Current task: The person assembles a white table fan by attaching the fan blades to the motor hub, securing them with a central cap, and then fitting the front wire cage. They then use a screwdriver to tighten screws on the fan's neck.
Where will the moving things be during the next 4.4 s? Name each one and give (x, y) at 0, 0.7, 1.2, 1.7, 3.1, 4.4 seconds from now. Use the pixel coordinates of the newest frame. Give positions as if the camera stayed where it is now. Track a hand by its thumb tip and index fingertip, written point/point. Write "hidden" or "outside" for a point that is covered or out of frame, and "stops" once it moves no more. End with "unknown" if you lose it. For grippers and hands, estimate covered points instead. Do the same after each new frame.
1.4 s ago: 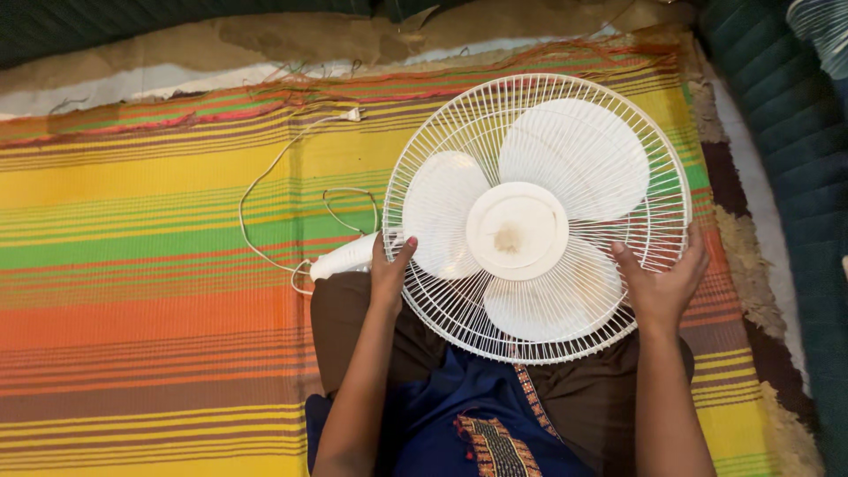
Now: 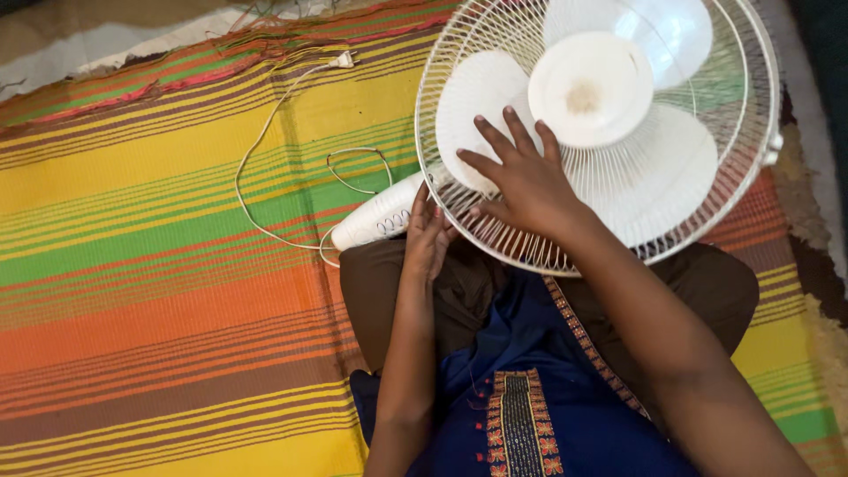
white table fan: (570, 126) (563, 125) (564, 118) (570, 119) (596, 101) (664, 88)
left hand: (440, 209)/(426, 181) (445, 213)/(426, 181) (437, 217)/(444, 197) (436, 226)/(451, 195) (513, 213)/(504, 194) (634, 196)/(624, 163)
right hand: (475, 216)/(462, 156) (472, 244)/(464, 163) (476, 230)/(470, 163) (478, 228)/(483, 163) (552, 205)/(558, 165) (692, 157)/(731, 106)

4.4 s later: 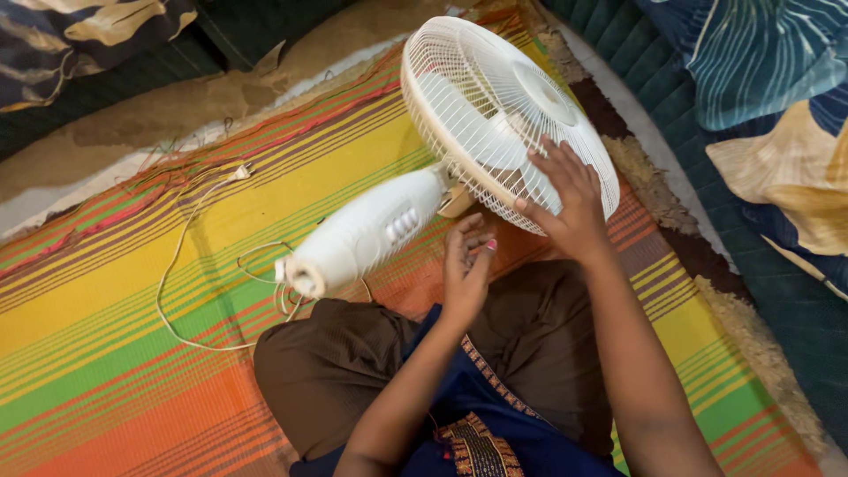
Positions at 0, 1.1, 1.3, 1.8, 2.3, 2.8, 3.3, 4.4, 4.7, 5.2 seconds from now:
white table fan: (480, 152) (509, 138) (512, 134) (519, 133) (520, 133) (520, 152) (518, 154) (509, 157) (510, 160) (515, 160)
left hand: (493, 244)/(477, 217) (545, 220)/(523, 184) (557, 224)/(525, 190) (533, 191)/(505, 155) (515, 174)/(529, 140) (523, 206)/(511, 172) (521, 204)/(516, 179) (537, 215)/(518, 205) (545, 223)/(520, 209) (556, 242)/(527, 208)
right hand: (518, 205)/(533, 157) (533, 160)/(568, 136) (537, 158)/(565, 128) (539, 158)/(564, 136) (542, 161)/(564, 136) (545, 203)/(573, 149) (546, 206)/(577, 160) (550, 220)/(580, 180) stops

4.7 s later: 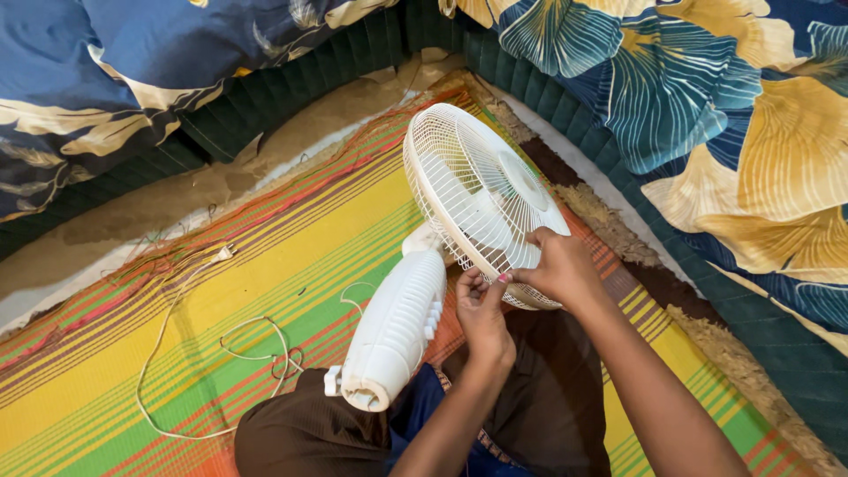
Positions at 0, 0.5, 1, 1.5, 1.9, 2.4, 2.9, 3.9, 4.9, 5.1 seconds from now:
white table fan: (464, 223) (467, 223) (475, 218) (477, 222) (476, 225) (477, 223) (470, 223) (466, 236) (479, 232) (478, 228)
left hand: (503, 276)/(480, 266) (512, 295)/(483, 265) (402, 335)/(409, 301) (439, 233)/(458, 211) (453, 239)/(456, 216) (458, 237)/(460, 213) (434, 223)/(434, 211) (445, 228)/(439, 210) (456, 251)/(479, 212) (455, 247)/(477, 210)
right hand: (509, 280)/(533, 240) (506, 279)/(532, 239) (486, 288)/(536, 239) (487, 278)/(532, 233) (488, 282)/(528, 237) (486, 282)/(529, 241) (486, 237)/(533, 227) (449, 215)/(483, 179) (496, 184)/(491, 174) (476, 242)/(492, 189)

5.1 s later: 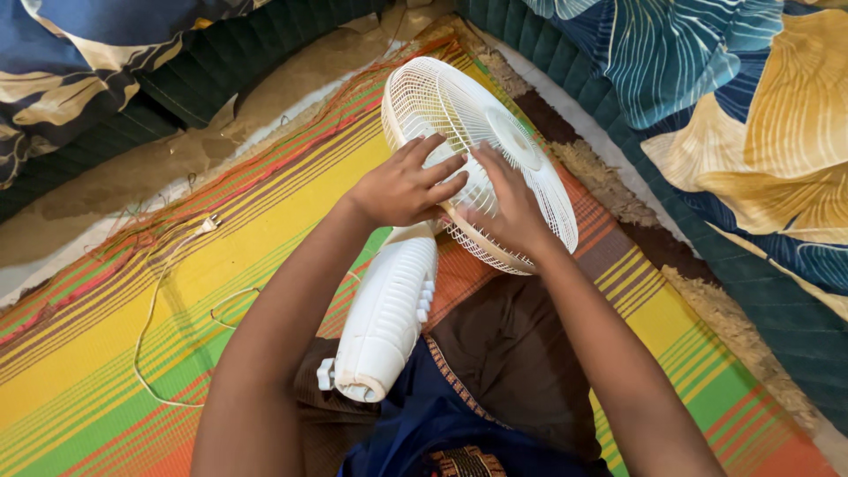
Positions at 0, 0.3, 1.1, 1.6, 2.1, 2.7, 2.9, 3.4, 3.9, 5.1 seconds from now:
white table fan: (464, 196) (463, 191) (461, 186) (474, 176) (466, 167) (465, 169) (464, 168) (463, 172) (459, 177) (399, 224)
left hand: (440, 217)/(462, 177) (436, 212)/(460, 172) (436, 200)/(454, 162) (443, 210)/(470, 155) (489, 219)/(511, 178) (494, 221)/(508, 176) (496, 219)/(509, 176) (493, 222)/(508, 176) (529, 228)/(516, 167) (363, 287)/(300, 268)
right hand: (462, 213)/(478, 152) (475, 246)/(505, 198) (472, 233)/(503, 193) (493, 243)/(532, 204) (489, 226)/(526, 185) (513, 235)/(545, 196) (516, 229)/(542, 197) (513, 242)/(564, 196) (540, 230)/(573, 199) (500, 255)/(512, 239)

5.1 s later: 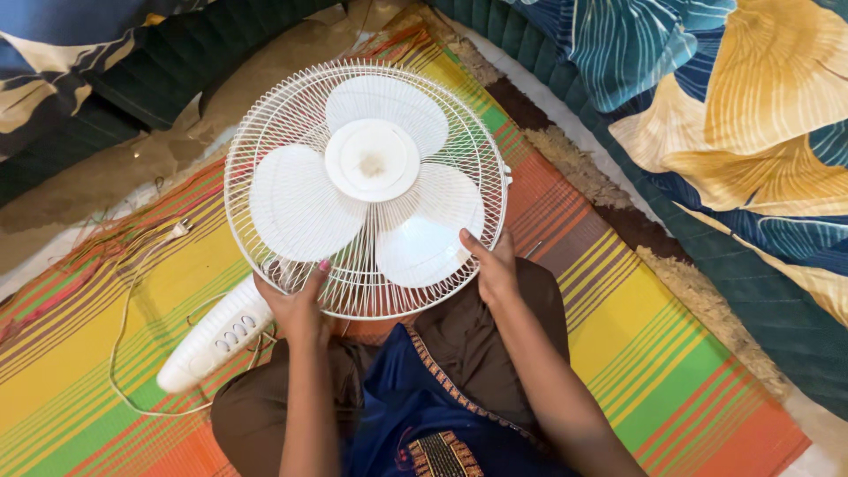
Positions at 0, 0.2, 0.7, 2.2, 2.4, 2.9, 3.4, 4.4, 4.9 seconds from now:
white table fan: (360, 205) (358, 206) (345, 226) (385, 193) (415, 160) (413, 150) (396, 136) (378, 130) (405, 180)
left hand: (326, 269)/(263, 254) (310, 286)/(263, 264) (305, 329)/(265, 306) (263, 232)/(256, 226) (301, 197)/(287, 187) (286, 256)/(269, 243) (281, 283)/(268, 248) (308, 310)/(281, 283) (341, 331)/(323, 304)
right hand: (463, 232)/(476, 217) (451, 247)/(469, 223) (478, 157)/(479, 155) (502, 164)/(505, 158) (521, 131)/(524, 123) (482, 81)/(497, 70) (474, 43)/(466, 56) (419, 181)/(437, 143) (402, 206)/(409, 158)

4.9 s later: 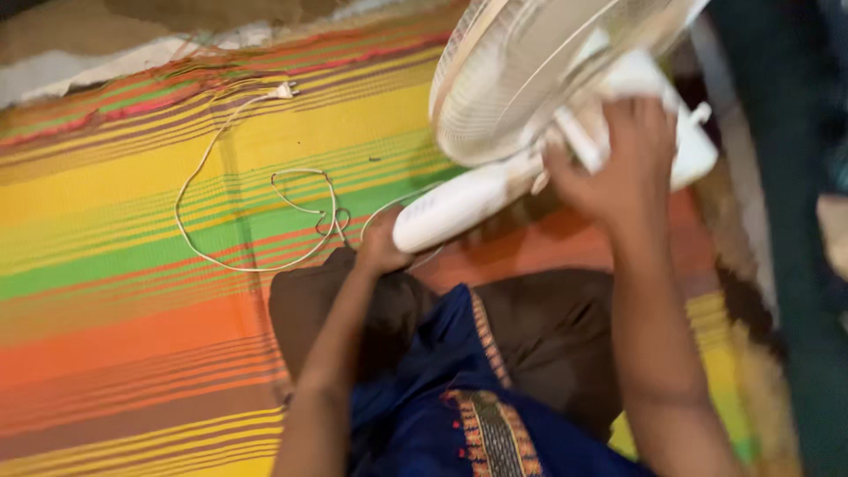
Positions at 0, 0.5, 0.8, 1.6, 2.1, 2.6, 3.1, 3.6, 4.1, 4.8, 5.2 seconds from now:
white table fan: (550, 113) (625, 131) (618, 129) (570, 92) (546, 100) (560, 101) (565, 118) stops
screwdriver with red and white handle: hidden hidden hidden hidden hidden hidden hidden hidden (719, 261) (519, 387) (488, 320)
left hand: (412, 244)/(405, 210) (423, 234)/(423, 197) (419, 237)/(415, 188) (439, 235)/(426, 185) (440, 228)/(432, 192) (437, 215)/(422, 189) (427, 245)/(401, 221) (475, 301)/(472, 284) (477, 322)/(477, 302) (461, 329)/(466, 320) (429, 271)/(424, 260)
right hand: (567, 152)/(614, 100) (596, 159)/(650, 129) (626, 177)/(678, 157) (624, 133)/(681, 77) (570, 15)/outside (627, 180)/(656, 142) (572, 284)/(578, 265) (582, 291)/(586, 277) (717, 287)/(726, 285) (512, 399)/(539, 364) (505, 357)/(515, 328)

